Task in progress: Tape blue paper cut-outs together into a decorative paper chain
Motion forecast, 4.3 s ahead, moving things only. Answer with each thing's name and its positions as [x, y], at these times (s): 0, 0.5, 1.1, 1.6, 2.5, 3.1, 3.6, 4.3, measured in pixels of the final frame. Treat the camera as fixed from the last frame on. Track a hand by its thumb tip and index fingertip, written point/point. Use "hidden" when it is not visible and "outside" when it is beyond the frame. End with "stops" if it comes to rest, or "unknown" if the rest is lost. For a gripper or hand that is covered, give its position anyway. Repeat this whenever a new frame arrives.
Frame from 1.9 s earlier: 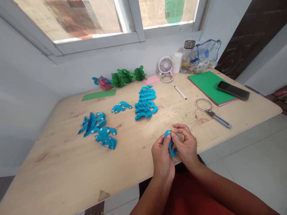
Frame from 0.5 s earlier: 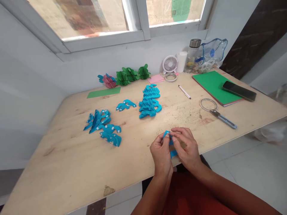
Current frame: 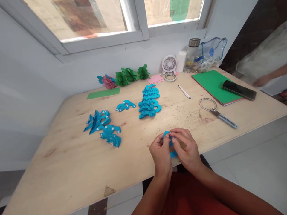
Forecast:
blue paper cut-out: [171, 143] [171, 144] [181, 147] [182, 144] [180, 145] [180, 145] [180, 145] [175, 140]
left hand: [169, 134]/[170, 135] [169, 134]/[170, 134] [180, 137]/[179, 140] [182, 135]/[181, 139] [180, 135]/[180, 139] [179, 135]/[179, 139] [180, 135]/[179, 140] [176, 136]/[176, 137]
right hand: [173, 139]/[167, 136] [177, 137]/[172, 134] [182, 135]/[180, 139] [219, 112]/[215, 111] [215, 110]/[215, 113] [217, 109]/[217, 113] [221, 109]/[219, 111] [179, 140]/[178, 144]

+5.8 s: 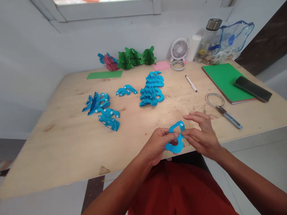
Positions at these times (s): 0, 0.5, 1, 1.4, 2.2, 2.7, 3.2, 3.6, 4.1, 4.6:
blue paper cut-out: [176, 137] [175, 134] [174, 132] [175, 134] [177, 134] [177, 135] [177, 136] [177, 136] [176, 130] [182, 127]
left hand: [182, 134]/[180, 143] [182, 136]/[179, 136] [180, 134]/[176, 134] [183, 136]/[180, 135] [184, 139]/[182, 135] [185, 140]/[183, 135] [185, 140]/[185, 133] [185, 140]/[184, 133] [181, 134]/[179, 127] [177, 134]/[178, 124]
right hand: [187, 135]/[183, 136] [188, 137]/[186, 138] [184, 135]/[183, 135] [184, 138]/[180, 137] [186, 140]/[183, 141] [186, 141]/[182, 144] [187, 145]/[183, 148] [187, 144]/[184, 148] [190, 135]/[186, 137] [182, 133]/[185, 136]

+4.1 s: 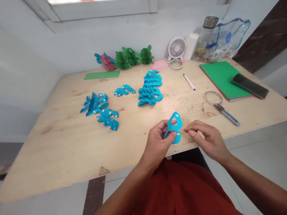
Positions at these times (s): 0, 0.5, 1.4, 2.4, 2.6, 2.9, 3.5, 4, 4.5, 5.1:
blue paper cut-out: [174, 128] [180, 125] [171, 126] [110, 127] [96, 127] [100, 122] hidden hidden [96, 127] [96, 127]
pile of taped blue paper cut-outs: [108, 119] [108, 119] [108, 119] [108, 119] [108, 119] [108, 119] [112, 113] [105, 121] stops
left hand: [179, 133]/[177, 126] [175, 133]/[176, 122] [171, 130]/[172, 125] [107, 132]/[110, 129] [95, 134]/[99, 131] [106, 128]/[108, 124] [123, 119]/[123, 109] [109, 133]/[116, 121] [158, 103]/[157, 101] [159, 103]/[159, 101]
right hand: [188, 133]/[185, 134] [181, 131]/[183, 134] [169, 128]/[172, 129] [162, 124]/[160, 126] [166, 125]/[164, 126] [166, 126]/[164, 127] [165, 128]/[162, 129] [164, 130]/[161, 133] [164, 132]/[160, 134] [164, 133]/[160, 135]

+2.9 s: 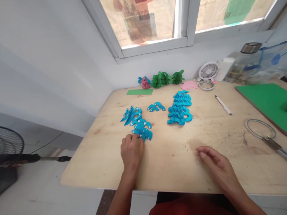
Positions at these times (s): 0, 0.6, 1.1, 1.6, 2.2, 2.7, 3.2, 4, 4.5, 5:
blue paper cut-out: hidden hidden hidden hidden [176, 114] [211, 143] [212, 153] [214, 159] [214, 165] [210, 161]
pile of taped blue paper cut-outs: [143, 130] [145, 127] [139, 133] stops
left hand: [140, 140]/[141, 137] [153, 134]/[154, 124] [141, 145]/[148, 135] [189, 124]/[188, 122] [188, 124]/[189, 122] [207, 156]/[208, 153] [211, 170]/[212, 167] [216, 167]/[210, 150] [215, 150]/[213, 152] [212, 149]/[208, 150]
right hand: [200, 153]/[196, 152] [198, 155]/[194, 155] [197, 157]/[192, 158] [196, 159]/[191, 159] [197, 160]/[192, 161] [218, 143]/[207, 141] [214, 152]/[207, 147] [214, 159]/[208, 161] [217, 162]/[215, 168] [274, 139]/[267, 137]

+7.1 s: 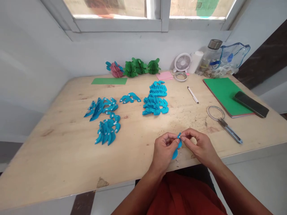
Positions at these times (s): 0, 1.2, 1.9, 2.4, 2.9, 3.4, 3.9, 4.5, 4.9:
blue paper cut-out: [177, 146] [172, 143] [171, 146] [173, 142] [176, 146] [174, 148] [173, 137] [176, 131] [171, 134]
blue-handled thread snips: [230, 130] [230, 130] [230, 130] [230, 130] [230, 130] [230, 130] [228, 128] [240, 126] [251, 129]
left hand: [182, 140]/[180, 141] [174, 142]/[178, 142] [172, 143]/[177, 144] [172, 141]/[175, 142] [179, 143]/[178, 144] [177, 145]/[176, 149] [177, 134]/[173, 130] [182, 127]/[186, 125] [216, 122]/[217, 124]
right hand: [182, 137]/[181, 140] [179, 139]/[177, 143] [178, 140]/[176, 144] [181, 136]/[179, 140] [180, 136]/[180, 140] [176, 136]/[178, 141] [225, 129]/[226, 127] [234, 125]/[235, 126] [247, 126]/[246, 128]

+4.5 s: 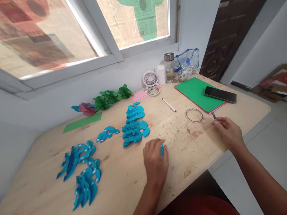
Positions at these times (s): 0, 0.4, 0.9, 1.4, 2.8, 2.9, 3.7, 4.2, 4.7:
blue paper cut-out: [162, 150] [157, 157] stops
blue-handled thread snips: [217, 121] [225, 122] [224, 120] [202, 128] [203, 150] [203, 150] [199, 150] stops
roll of white double-sided tape: [194, 115] [194, 115] [197, 128] [181, 144] [185, 157] [185, 157] [180, 160] [185, 158] [182, 159]
left hand: [164, 147]/[167, 143] [197, 125]/[199, 125] [199, 138]/[202, 139] [187, 157]/[190, 160] [184, 159]/[186, 149] [184, 160]/[186, 149] [178, 161]/[180, 153] [183, 160]/[185, 151] [180, 161]/[181, 152]
right hand: [213, 122]/[214, 121] [222, 120]/[223, 120] [213, 122]/[210, 122] [191, 136]/[196, 137] [202, 144]/[198, 157] [202, 144]/[197, 158] [199, 145]/[195, 158] [199, 146]/[195, 159] [197, 147]/[196, 159]

